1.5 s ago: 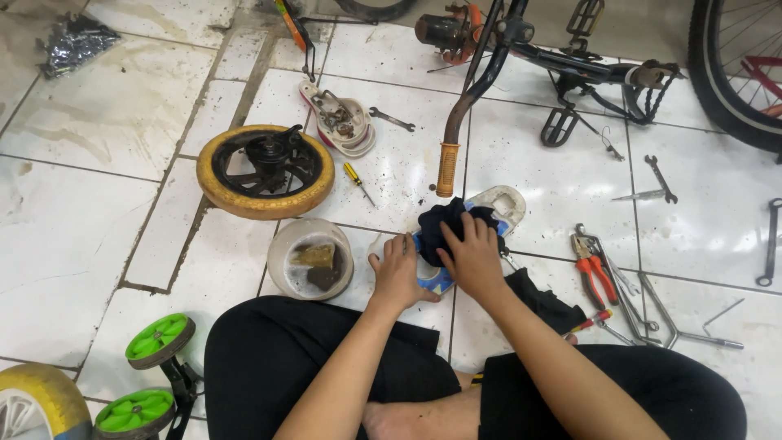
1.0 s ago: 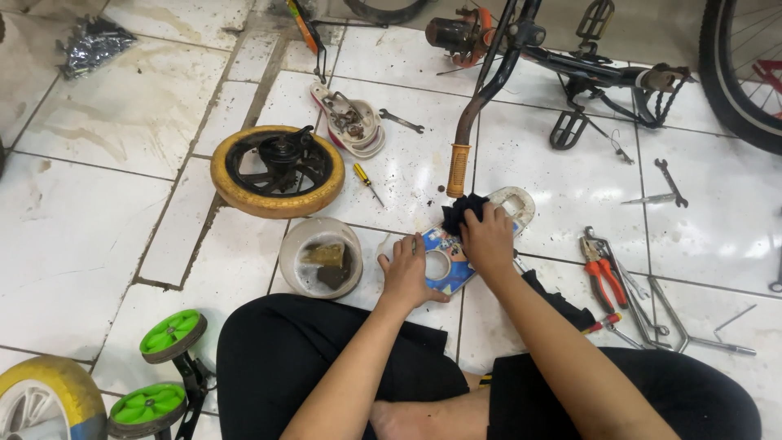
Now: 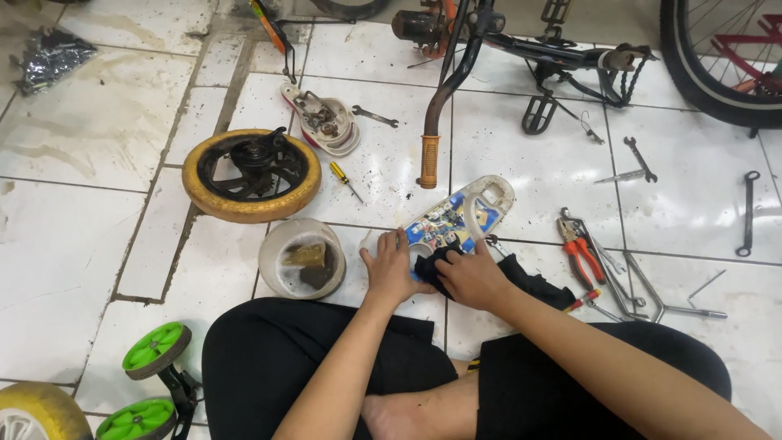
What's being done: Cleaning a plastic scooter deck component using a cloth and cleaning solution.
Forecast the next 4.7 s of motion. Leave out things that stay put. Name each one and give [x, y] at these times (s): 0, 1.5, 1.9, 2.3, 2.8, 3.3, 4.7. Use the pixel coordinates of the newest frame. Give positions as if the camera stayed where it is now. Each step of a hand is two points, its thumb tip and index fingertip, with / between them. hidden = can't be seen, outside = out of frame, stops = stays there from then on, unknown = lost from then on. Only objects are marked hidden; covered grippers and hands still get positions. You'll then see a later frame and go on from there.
white plastic deck cover with blue cartoon sticker: [457, 224] [437, 216] [437, 218] [437, 216] [447, 207] [436, 204] [454, 232]
dark navy wiping cloth: [436, 264] [421, 252] [436, 282] [440, 287] [461, 252] [457, 256] [485, 217]
left hand: [433, 290]/[401, 232] [398, 261]/[396, 251] [401, 260]/[392, 252] [400, 260]/[389, 252] [404, 239]/[405, 224] [435, 258]/[421, 221] [443, 256]/[444, 239]
right hand: [448, 272]/[445, 260] [435, 269]/[428, 253] [445, 293]/[444, 284] [447, 288]/[447, 286] [453, 240]/[460, 248] [459, 234]/[456, 236] [485, 225]/[487, 219]

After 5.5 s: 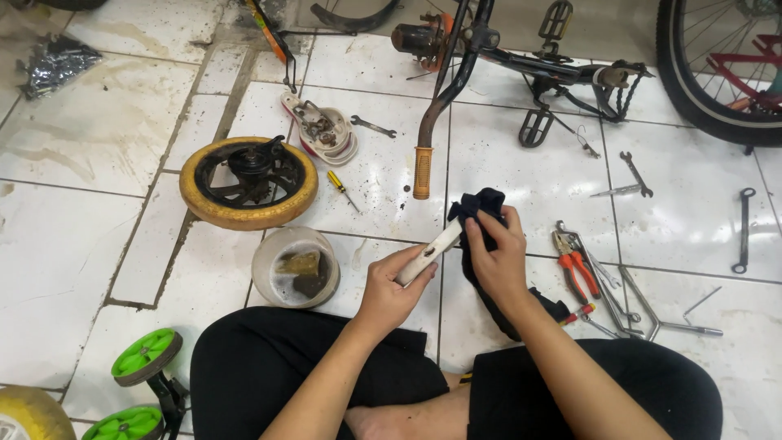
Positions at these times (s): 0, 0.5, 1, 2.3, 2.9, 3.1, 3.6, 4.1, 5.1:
dark navy wiping cloth: [480, 214] [481, 222] [465, 225] [415, 261] [435, 243] [460, 231] [458, 231] [497, 223] [438, 242]
left hand: [434, 269]/[434, 250] [420, 264]/[417, 241] [417, 268]/[411, 247] [401, 280]/[401, 279] stops
right hand: [467, 225]/[464, 213] [476, 220]/[478, 213] [459, 232]/[460, 221] [414, 273]/[418, 265] [432, 253]/[439, 248] [454, 236]/[461, 231] [449, 236]/[457, 233] [485, 218]/[492, 215] [435, 251]/[441, 244]

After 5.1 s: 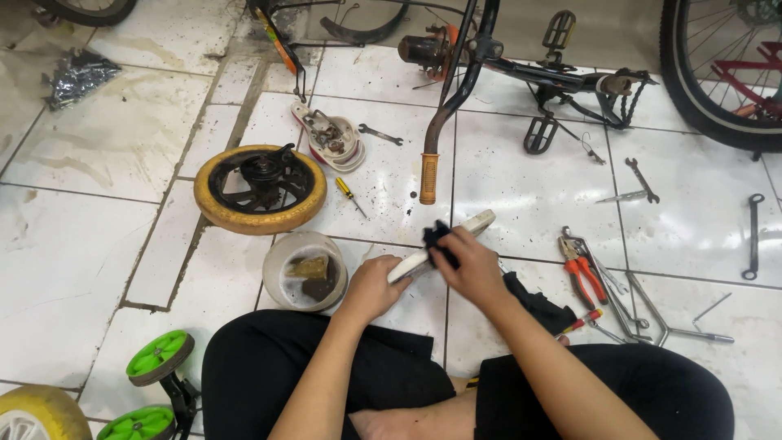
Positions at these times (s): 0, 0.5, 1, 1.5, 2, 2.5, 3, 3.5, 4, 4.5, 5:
white plastic deck cover with blue cartoon sticker: [441, 247] [448, 242] [436, 247] [439, 252] [453, 240] [465, 242] [455, 252] [454, 252] [453, 257] [454, 259] [432, 246]
dark navy wiping cloth: [440, 242] [411, 262] [454, 235] [498, 233] [493, 235] [515, 227] [470, 256] [477, 252] [501, 235] [486, 256] [477, 260]
left hand: [405, 277]/[405, 276] [400, 275]/[399, 276] [400, 278]/[399, 275] [395, 283]/[396, 268] [426, 268]/[425, 261] [452, 281]/[455, 244] [455, 270]/[460, 257] [457, 273]/[461, 266] [460, 267]/[463, 259] [458, 270]/[460, 264] [434, 260]/[430, 228]
right hand: [438, 251]/[443, 244] [403, 276]/[410, 267] [444, 243]/[452, 238] [491, 218]/[497, 218] [517, 203]/[499, 203] [533, 197]/[529, 184] [451, 259]/[450, 241] [457, 250]/[456, 239] [480, 229]/[485, 222] [477, 215]/[478, 217] [464, 224]/[464, 222]

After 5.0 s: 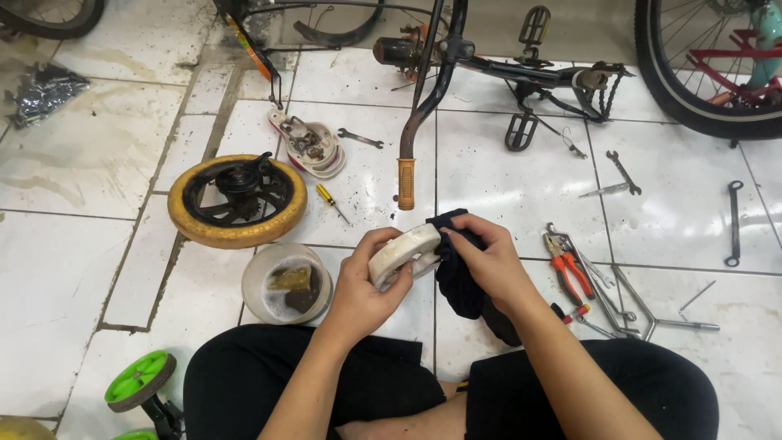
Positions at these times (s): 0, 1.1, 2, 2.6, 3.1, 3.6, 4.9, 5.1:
white plastic deck cover with blue cartoon sticker: [409, 254] [383, 258] [389, 267] [392, 273] [405, 276] [414, 286] [417, 310] [422, 311]
dark navy wiping cloth: [457, 265] [442, 271] [400, 261] [416, 259] [422, 265] [441, 251] [411, 245] [421, 234]
left hand: [413, 269]/[407, 236] [393, 255]/[379, 247] [381, 247]/[369, 233] [384, 249]/[374, 238] [377, 244]/[379, 237] [376, 242]/[382, 236] [417, 280]/[399, 239] [424, 278]/[409, 240]
right hand: [443, 230]/[443, 228] [437, 251]/[423, 240] [395, 276]/[392, 250] [406, 268]/[402, 251] [423, 279]/[411, 244] [420, 262]/[428, 216] [411, 263]/[397, 246] [426, 247]/[414, 228]

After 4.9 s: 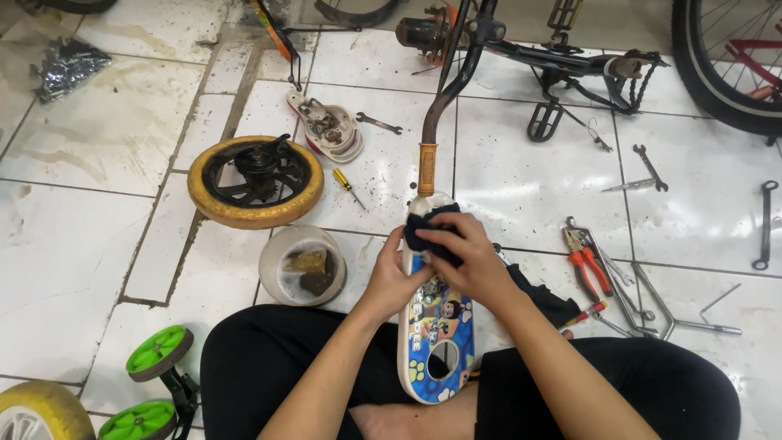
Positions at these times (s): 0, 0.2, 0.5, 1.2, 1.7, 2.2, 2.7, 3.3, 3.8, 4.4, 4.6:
dark navy wiping cloth: [433, 235] [442, 224] [454, 222] [468, 202] [455, 225] [458, 226] [444, 218] [442, 216] [472, 232] [486, 253] [474, 239]
left hand: [437, 270]/[420, 228] [444, 268]/[429, 229] [453, 266]/[436, 227] [455, 267]/[438, 227] [447, 265]/[430, 227] stops
right hand: [432, 253]/[419, 235] [447, 238]/[436, 218] [459, 230]/[448, 215] [474, 214]/[465, 192] [452, 233]/[442, 213] [459, 234]/[446, 213] [449, 240]/[436, 217] [461, 231]/[439, 213] [473, 238]/[462, 225] [487, 230]/[471, 224] [482, 236]/[465, 226]

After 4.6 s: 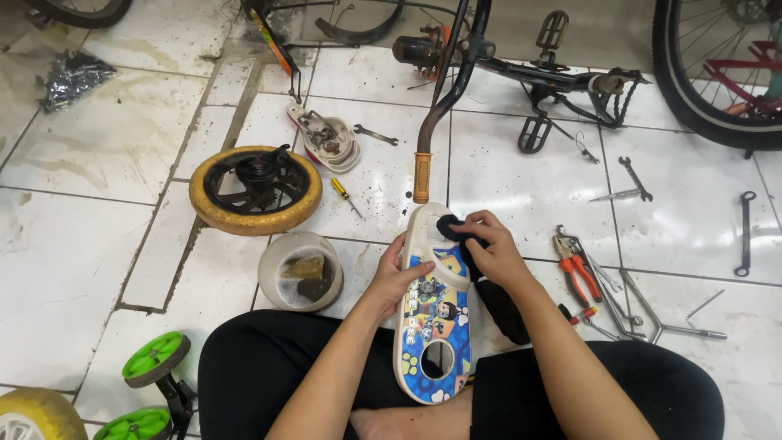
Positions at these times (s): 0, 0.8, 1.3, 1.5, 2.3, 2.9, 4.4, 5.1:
white plastic deck cover with blue cartoon sticker: [435, 303] [435, 305] [434, 305] [432, 303] [432, 304] [429, 302] [428, 272] [397, 265]
dark navy wiping cloth: [466, 242] [466, 235] [455, 239] [471, 252] [427, 237] [417, 237] [520, 213] [432, 237]
left hand: [434, 267]/[417, 232] [434, 270]/[420, 235] [433, 269]/[419, 234] [430, 266]/[418, 233] [434, 267]/[421, 231] [430, 268]/[420, 236] [436, 254]/[427, 219] [420, 258]/[416, 215]
right hand: [473, 239]/[456, 230] [474, 240]/[454, 229] [465, 245]/[450, 238] [474, 239]/[458, 236] [436, 247]/[420, 230] [435, 245]/[420, 234] [540, 192]/[541, 177] [436, 250]/[427, 231]

